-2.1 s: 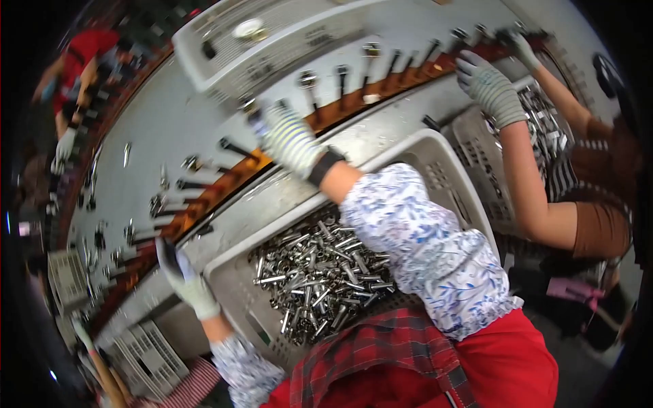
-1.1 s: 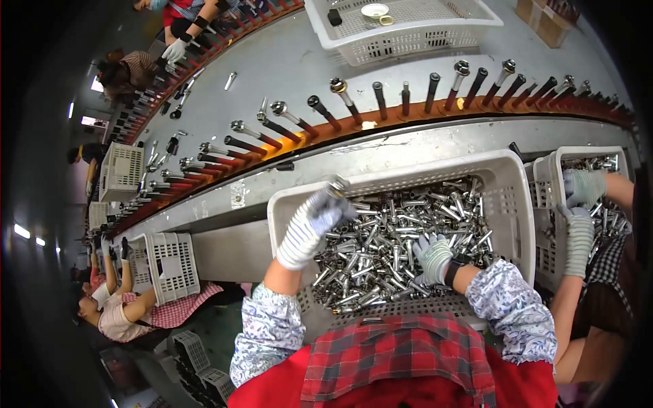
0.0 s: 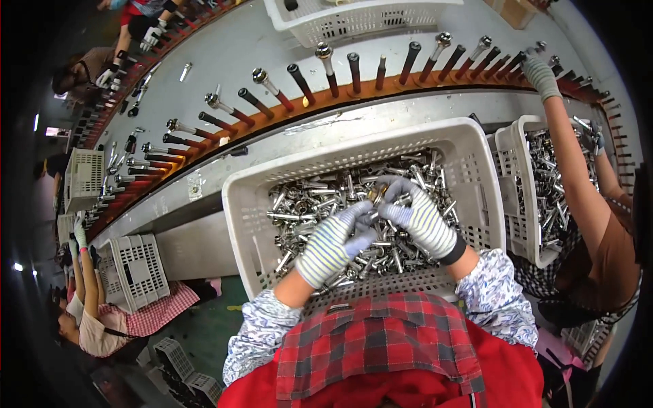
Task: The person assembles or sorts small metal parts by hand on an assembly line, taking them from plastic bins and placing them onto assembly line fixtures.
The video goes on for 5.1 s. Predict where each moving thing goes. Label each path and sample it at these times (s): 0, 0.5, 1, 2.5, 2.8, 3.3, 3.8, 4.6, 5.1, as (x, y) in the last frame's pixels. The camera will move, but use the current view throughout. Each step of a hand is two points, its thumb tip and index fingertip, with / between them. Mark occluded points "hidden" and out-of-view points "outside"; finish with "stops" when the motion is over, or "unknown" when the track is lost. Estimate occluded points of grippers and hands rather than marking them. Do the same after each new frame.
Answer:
chrome flanged metal tube: (377, 196) (381, 170) (234, 100) (183, 127) (183, 127) hidden hidden hidden hidden
chrome flanged metal tube: hidden (399, 183) (383, 172) (211, 98) (189, 123) (160, 142) (160, 142) hidden hidden
chrome flanged metal tube: hidden hidden (392, 198) (431, 60) (371, 40) (292, 64) (279, 74) (279, 74) hidden
left hand: (369, 230)/(370, 212) (366, 178)/(368, 162) (253, 99)/(253, 91) (227, 94)/(229, 89) (206, 120)/(205, 118) (304, 204)/(307, 189) (299, 216)/(297, 218) (300, 235)/(303, 215) (206, 125)/(206, 116)
right hand: (382, 209)/(387, 200) (402, 192)/(392, 179) (404, 181)/(393, 179) (453, 78)/(425, 67) (355, 37)/(340, 35) (275, 80)/(278, 72) (219, 107)/(218, 98) (170, 142)/(171, 143) (326, 227)/(312, 208)

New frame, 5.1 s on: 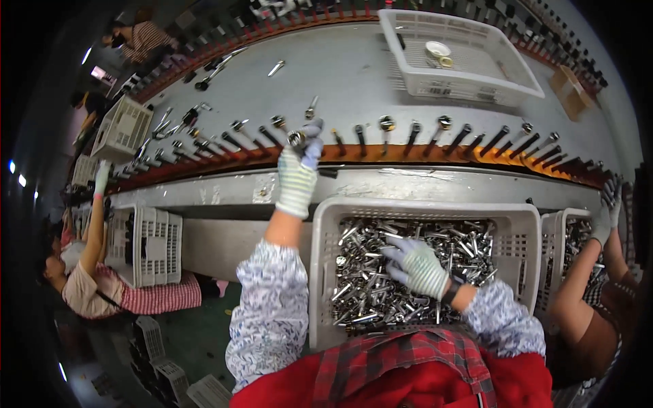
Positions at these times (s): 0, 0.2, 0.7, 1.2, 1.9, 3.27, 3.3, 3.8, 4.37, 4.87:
chrome flanged metal tube: (298, 141) (279, 132) (287, 132) (287, 132) hidden hidden hidden hidden hidden hidden
chrome flanged metal tube: hidden hidden hidden hidden (454, 262) (235, 135) (224, 140) (224, 140) hidden hidden
chrome flanged metal tube: hidden hidden hidden hidden hidden (456, 257) (454, 259) (429, 243) (248, 129) (227, 140)
chrome flanged metal tube: hidden hidden hidden hidden hidden (475, 247) (472, 248) (450, 247) (478, 216) (377, 108)
left hand: (317, 138)/(317, 128) (292, 136)/(294, 131) (373, 243)/(373, 230) (375, 270)/(370, 259) (257, 137)/(250, 133) (244, 134)/(230, 130) (239, 138)/(225, 133) (401, 252)/(401, 228) (262, 133)/(257, 124) (364, 237)/(362, 224)
right hand: (394, 270)/(386, 249) (401, 312)/(395, 276) (403, 306)/(402, 290) (426, 302)/(429, 288) (468, 246)/(456, 245) (442, 252)/(452, 241) (441, 253)/(450, 241) (420, 260)/(434, 212) (472, 232)/(447, 220) (364, 117)/(372, 119)

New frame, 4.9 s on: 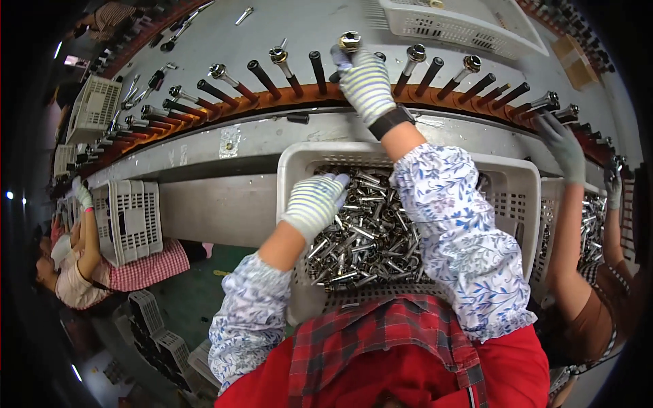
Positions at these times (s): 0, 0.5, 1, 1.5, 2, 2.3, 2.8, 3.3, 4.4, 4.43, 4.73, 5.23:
chrome flanged metal tube: (350, 44) (338, 59) (338, 59) hidden hidden hidden hidden hidden hidden hidden hidden hidden
chrome flanged metal tube: hidden hidden (403, 48) (349, 60) (349, 60) (349, 60) hidden hidden hidden hidden hidden hidden
chrome flanged metal tube: hidden hidden hidden hidden hidden (338, 65) (273, 64) (273, 64) hidden hidden hidden hidden
chrome flanged metal tube: hidden hidden hidden hidden hidden (465, 249) (487, 220) (466, 214) (424, 57) (426, 50) (344, 53) (326, 58)
chrome flanged metal tube: hidden hidden hidden hidden hidden hidden (470, 227) (476, 233) (475, 217) (473, 216) (491, 208) (436, 108)
left hand: (339, 188)/(337, 174) (324, 181)/(322, 174) (367, 62)/(367, 54) (328, 101)/(324, 83) (389, 241)/(405, 223) (368, 82)/(368, 74) (304, 82)/(281, 68) (410, 203)/(433, 172) (399, 66)/(400, 55) (411, 57)/(410, 48) (342, 61)/(341, 61) (439, 226)/(457, 214)
right hand: (336, 56)/(348, 59) (340, 211)/(331, 186) (344, 198)/(333, 190) (382, 222)/(378, 194) (416, 274)/(408, 238) (445, 262)/(435, 233) (469, 254)/(454, 208) (474, 225)/(450, 214) (476, 223)/(451, 206) (473, 224)/(448, 208) (490, 219)/(463, 204) (467, 232)/(436, 234)

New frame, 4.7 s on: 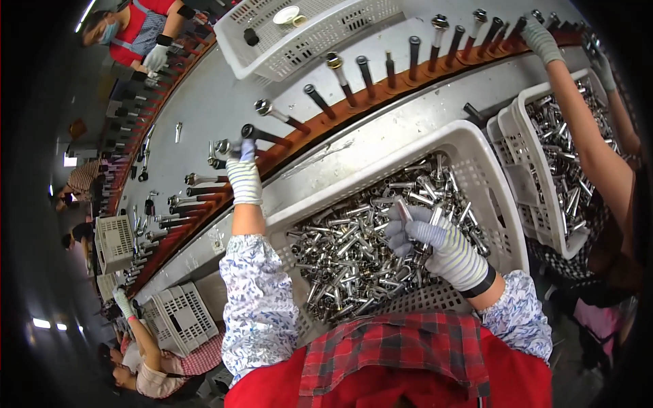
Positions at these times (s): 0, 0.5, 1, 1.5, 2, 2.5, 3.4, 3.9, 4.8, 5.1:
chrome flanged metal tube: (228, 148) (190, 193) (190, 193) hidden hidden hidden hidden hidden hidden hidden
chrome flanged metal tube: (404, 212) (304, 151) (239, 117) (221, 158) (221, 158) hidden hidden hidden hidden hidden
chrome flanged metal tube: (435, 219) (428, 240) (421, 260) (450, 139) (389, 55) (389, 55) hidden hidden hidden hidden
chrome flanged metal tube: hidden hidden hidden hidden hidden hidden (360, 294) (212, 151) (162, 228) (162, 228)
left hand: (246, 140)/(248, 138) (378, 246)/(391, 226) (255, 117)/(253, 108) (249, 181)/(237, 169) (340, 272)/(338, 269) (281, 224)/(282, 209) (184, 199)/(176, 188) (348, 279)/(345, 273) (344, 279)/(343, 276) (343, 277)/(340, 275)
right hand: (414, 222)/(392, 214) (390, 249)/(370, 259) (415, 243)/(402, 243) (463, 160)/(421, 154) (416, 121)/(411, 114) (442, 182)/(440, 174) (419, 277)/(413, 276) (231, 146)/(237, 136) (364, 258)/(354, 253) (374, 256)/(372, 251)

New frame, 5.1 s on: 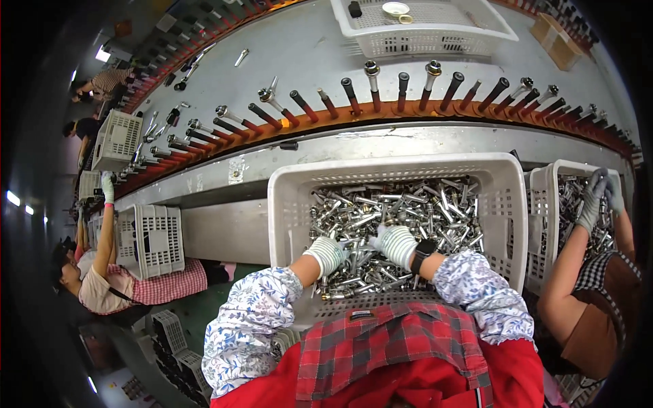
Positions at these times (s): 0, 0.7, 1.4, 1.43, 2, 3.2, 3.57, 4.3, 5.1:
chrome flanged metal tube: hidden (385, 239) (357, 214) (354, 215) (224, 112) hidden hidden hidden hidden
chrome flanged metal tube: hidden (382, 244) (356, 240) (355, 242) (384, 213) (228, 120) (214, 119) hidden hidden
chrome flanged metal tube: hidden (409, 222) (378, 220) (379, 223) (419, 201) (415, 200) (385, 237) (240, 111) hidden
left hand: (344, 256)/(339, 253) (229, 110)/(228, 102) (360, 234)/(365, 220) (357, 234)/(363, 220) (237, 112)/(234, 106) (250, 121)/(248, 117) (375, 222)/(390, 212) (255, 108)/(256, 106) (386, 252)/(382, 225)
right hand: (379, 246)/(377, 242) (400, 238)/(403, 222) (379, 233)/(374, 212) (379, 236)/(374, 214) (406, 218)/(408, 208) (406, 215)/(408, 193) (373, 248)/(382, 227) (416, 232)/(432, 196) (389, 217)/(390, 219)

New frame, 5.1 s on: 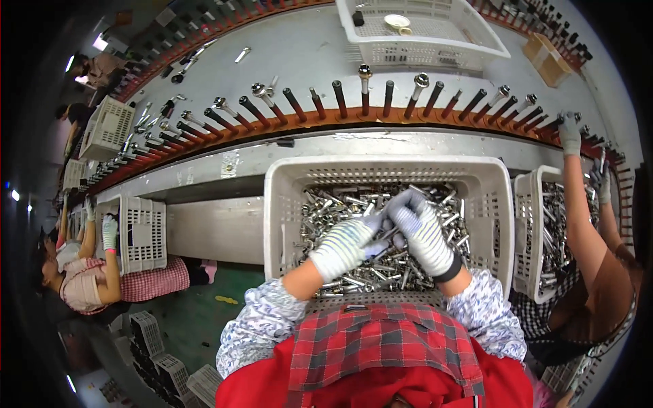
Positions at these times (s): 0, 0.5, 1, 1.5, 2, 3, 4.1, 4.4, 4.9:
chrome flanged metal tube: (388, 233) (249, 125) (206, 113) hidden hidden hidden hidden hidden hidden
chrome flanged metal tube: hidden hidden hidden hidden (238, 119) (169, 124) hidden hidden hidden
chrome flanged metal tube: hidden hidden hidden hidden hidden hidden (317, 169) (234, 95) (226, 104)
left hand: (386, 247)/(382, 222) (281, 129)/(284, 119) (228, 114)/(224, 109) (319, 206)/(320, 204) (261, 123)/(255, 116) (178, 118)/(182, 121) (303, 189)/(303, 182) (239, 106)/(239, 101) (342, 193)/(343, 174)
right hand: (394, 209)/(395, 212) (403, 225)/(400, 214) (427, 253)/(425, 247) (431, 255)/(433, 254) (411, 252)/(411, 243) (270, 101)/(276, 102) (344, 254)/(337, 246) (360, 256)/(358, 237) (382, 226)/(381, 214)

